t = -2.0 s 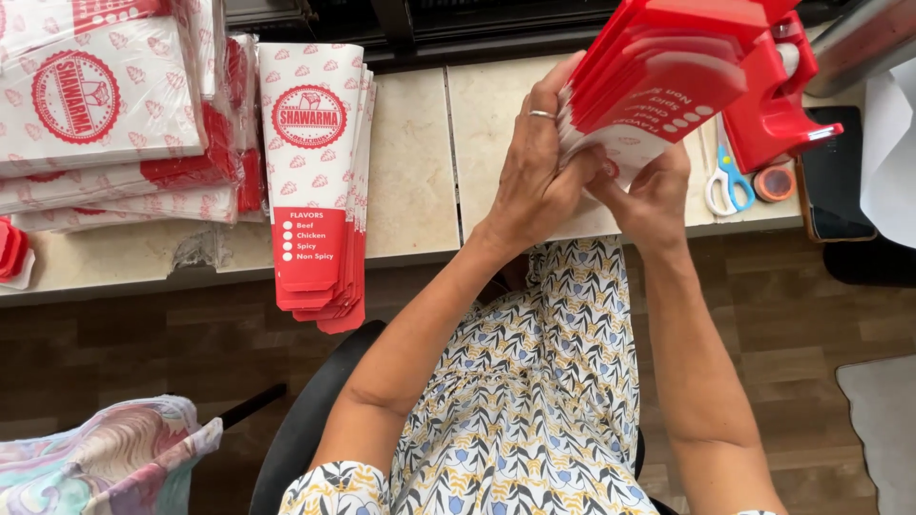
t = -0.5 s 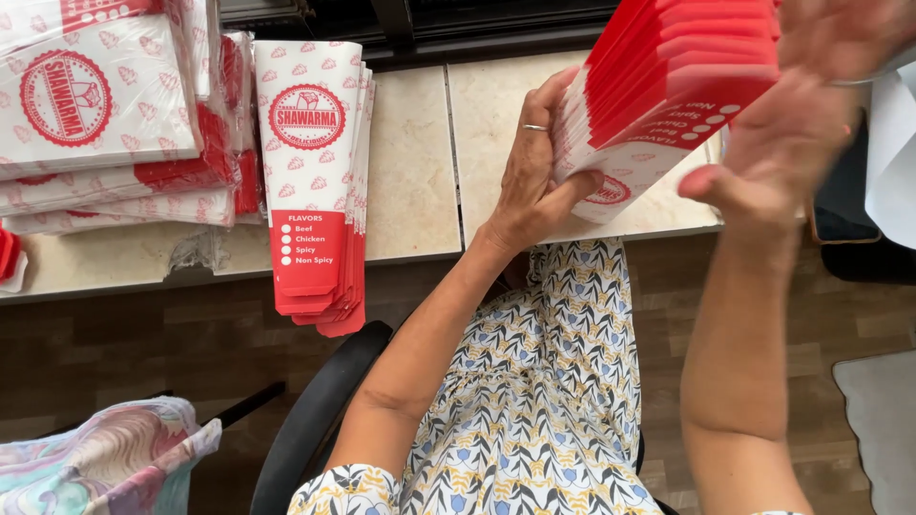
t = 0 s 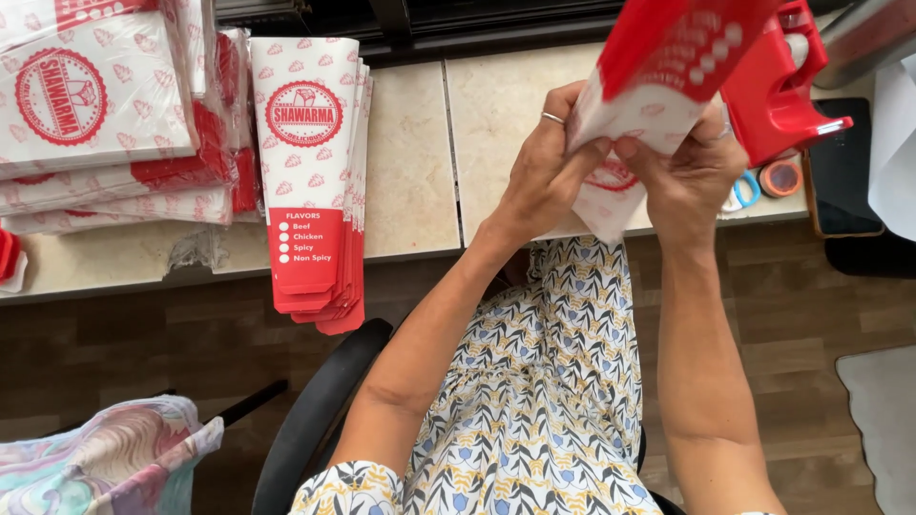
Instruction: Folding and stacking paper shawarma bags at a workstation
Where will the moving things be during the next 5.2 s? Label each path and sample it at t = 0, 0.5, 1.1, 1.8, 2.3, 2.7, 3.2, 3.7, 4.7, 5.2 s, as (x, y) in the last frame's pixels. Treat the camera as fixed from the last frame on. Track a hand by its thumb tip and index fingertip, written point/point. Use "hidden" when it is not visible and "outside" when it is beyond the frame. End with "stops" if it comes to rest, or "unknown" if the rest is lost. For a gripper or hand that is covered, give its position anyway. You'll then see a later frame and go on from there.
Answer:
stack of shawarma paper bags: (651, 100) (565, 235) (541, 280) (571, 293) (569, 295) (566, 297) (566, 297) (568, 298) (575, 298) (576, 299)
left hand: (605, 141)/(597, 97) (543, 234)/(557, 230) (531, 268)/(558, 261) (532, 289)/(553, 271) (540, 294)/(558, 278) (541, 300)/(558, 291) (540, 299)/(556, 292) (541, 300)/(558, 286) stops
right hand: (619, 139)/(657, 127) (593, 234)/(594, 205) (591, 297)/(597, 259) (607, 316)/(618, 276) (605, 320)/(620, 280) (620, 314)/(630, 286) (602, 330)/(615, 294) (606, 326)/(616, 297) (600, 327)/(608, 304) (609, 322)/(615, 304)

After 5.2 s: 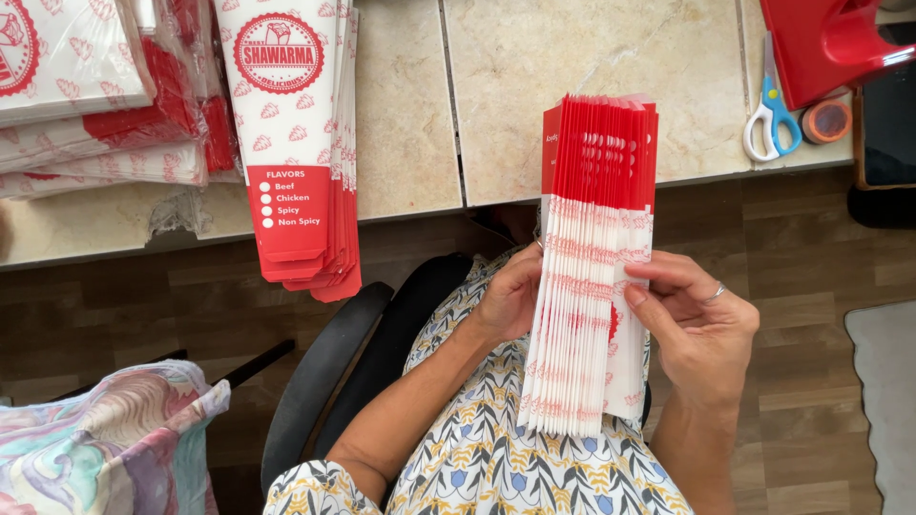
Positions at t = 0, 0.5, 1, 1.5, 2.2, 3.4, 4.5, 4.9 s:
right hand: (628, 291)/(636, 272) (619, 301)/(635, 277) (620, 300)/(630, 278) (625, 296)/(630, 280) (622, 300)/(629, 280) (621, 299)/(629, 286) (618, 300)/(630, 284) (596, 312)/(619, 283)

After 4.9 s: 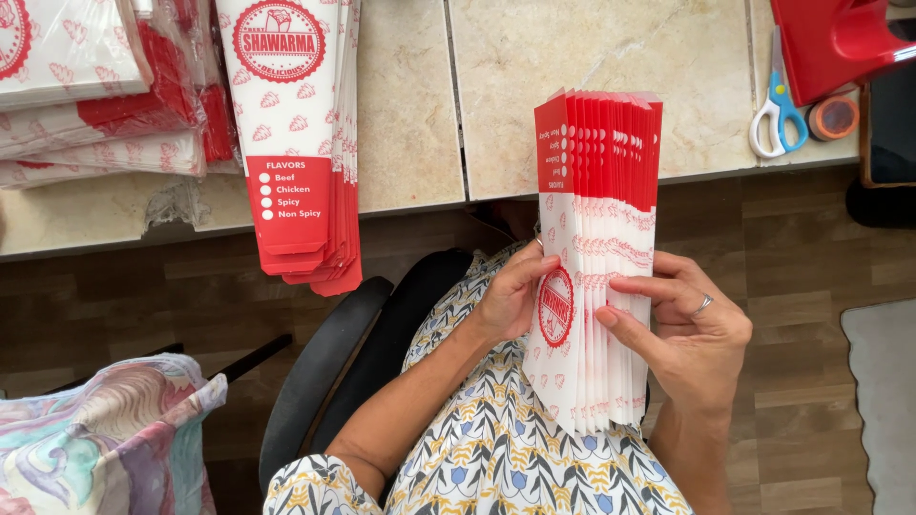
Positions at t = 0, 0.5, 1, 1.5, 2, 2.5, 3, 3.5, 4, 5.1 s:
stack of shawarma paper bags: (594, 260) (590, 258) (577, 245) (526, 163) (558, 108) (551, 95) (539, 88) (545, 92) (538, 141) (538, 141)
red and white shawarma bag: (283, 100) (283, 100) (283, 100) (283, 100) (283, 100) (283, 100) (283, 100) (283, 100) (276, 88) (571, 186)
left hand: (557, 259)/(580, 237) (550, 257)/(574, 234) (549, 252)/(559, 223) (577, 259)/(550, 188) (492, 163)/(520, 19) (502, 145)/(514, 31) (529, 117)/(526, 51) (430, 92)/(391, 36) (250, 162)/(251, 149) (505, 260)/(499, 155)
right hand: (599, 310)/(622, 281) (598, 312)/(616, 281) (595, 311)/(665, 210) (629, 149)/(602, 89) (590, 128)/(556, 15) (619, 151)/(576, 21) (555, 112)/(548, 47) (645, 105)/(682, 8) (746, 78)/outside (685, 141)/(701, 121)

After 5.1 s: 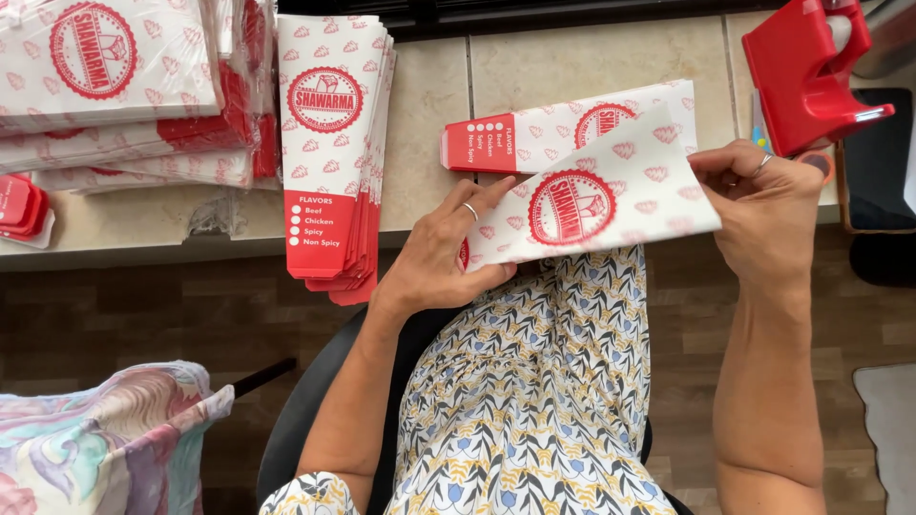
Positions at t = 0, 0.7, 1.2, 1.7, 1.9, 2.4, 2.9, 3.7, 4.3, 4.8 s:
red and white shawarma bag: (587, 212) (557, 216) (688, 131) (655, 108) (628, 131) (597, 173) (614, 152) (634, 101) (618, 155) (608, 190)
red and white shawarma bag: (572, 209) (543, 216) (410, 177) (303, 150) (312, 163) stops
left hand: (511, 271)/(509, 178) (484, 279)/(469, 181) (376, 250)/(326, 160) (335, 181)/(224, 153) (415, 171)/(326, 118) (524, 228)/(525, 183) (537, 117)/(519, 118) (554, 85)/(537, 80) (544, 123)/(541, 132) (561, 166)/(556, 159)
right hand: (673, 175)/(686, 158) (637, 188)/(658, 153) (807, 110)/(803, 102) (753, 134)/(786, 120) (732, 143)/(760, 136) (705, 162)/(721, 151) (715, 142)/(739, 136) (671, 103)/(661, 135) unknown

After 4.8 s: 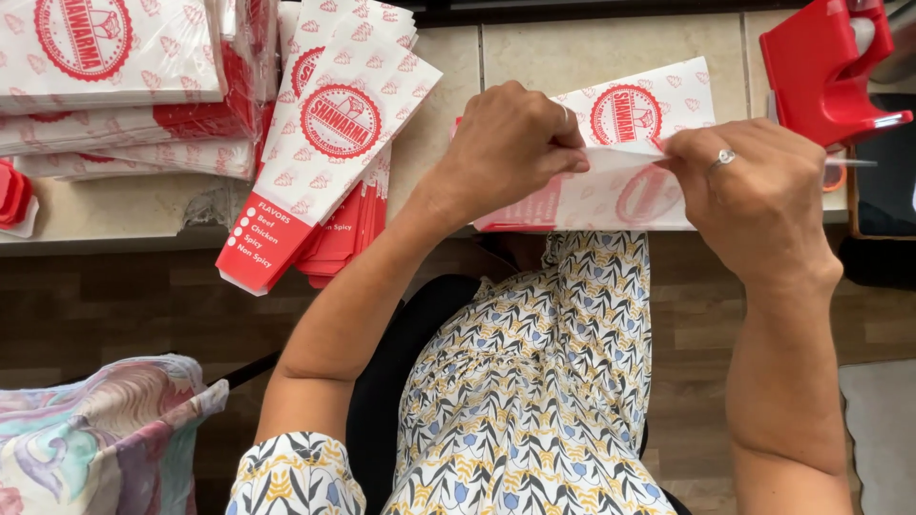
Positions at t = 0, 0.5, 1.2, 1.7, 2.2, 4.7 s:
red and white shawarma bag: (630, 186) (641, 178) (585, 112) (639, 117) stops
red and white shawarma bag: (325, 152) (325, 152) (325, 152) (329, 146) (474, 172) (759, 223)
left hand: (581, 160)/(576, 152) (560, 77)/(552, 76) (501, 178)/(466, 173) (340, 187)/(284, 149) (409, 241)/(381, 163) (587, 105)/(574, 95)
right hand: (665, 133)/(680, 150) (820, 249)/(804, 251) (611, 149)/(611, 151) (605, 168)/(616, 149) (614, 138)/(624, 76) outside

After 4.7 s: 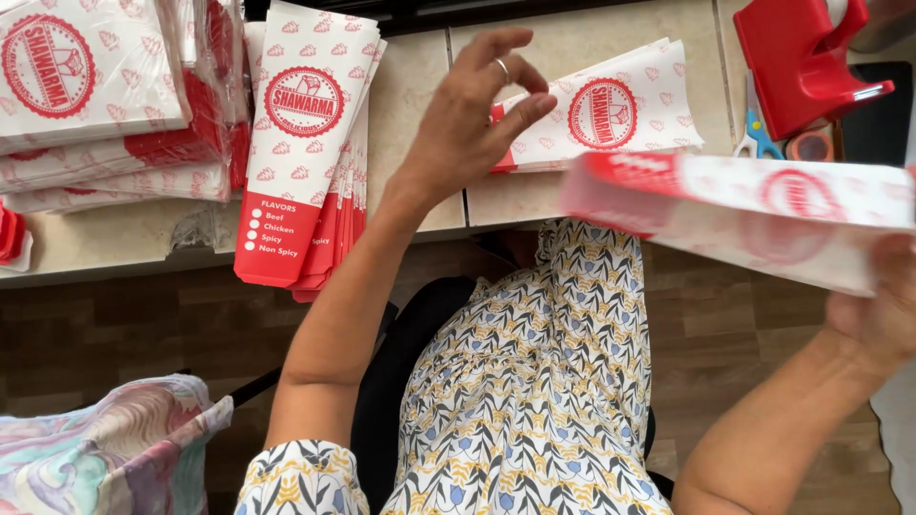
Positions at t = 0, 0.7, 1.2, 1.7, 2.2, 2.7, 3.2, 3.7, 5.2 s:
red and white shawarma bag: (744, 207) (619, 225) (620, 227) (699, 346) (672, 305) (688, 108) (673, 59) (678, 43) (678, 43)
red and white shawarma bag: hidden (622, 214) (622, 205) (600, 98) (582, 114) (575, 126) stops
left hand: (550, 102)/(536, 92) (560, 226)/(553, 222) (555, 223)/(544, 217) (543, 55)/(529, 55) (571, 158)/(551, 126) (568, 174)/(569, 94) (542, 176)/(530, 100) (540, 173)/(534, 104) (556, 179)/(538, 103)
right hand: (910, 235)/(911, 182) (703, 216)/(740, 166) (712, 212)/(723, 226) (830, 284)/(829, 296) (794, 264)/(791, 282) (827, 143)/(854, 115) (792, 151)/(826, 50) (574, 180)/(585, 155) (542, 159)/(540, 99)

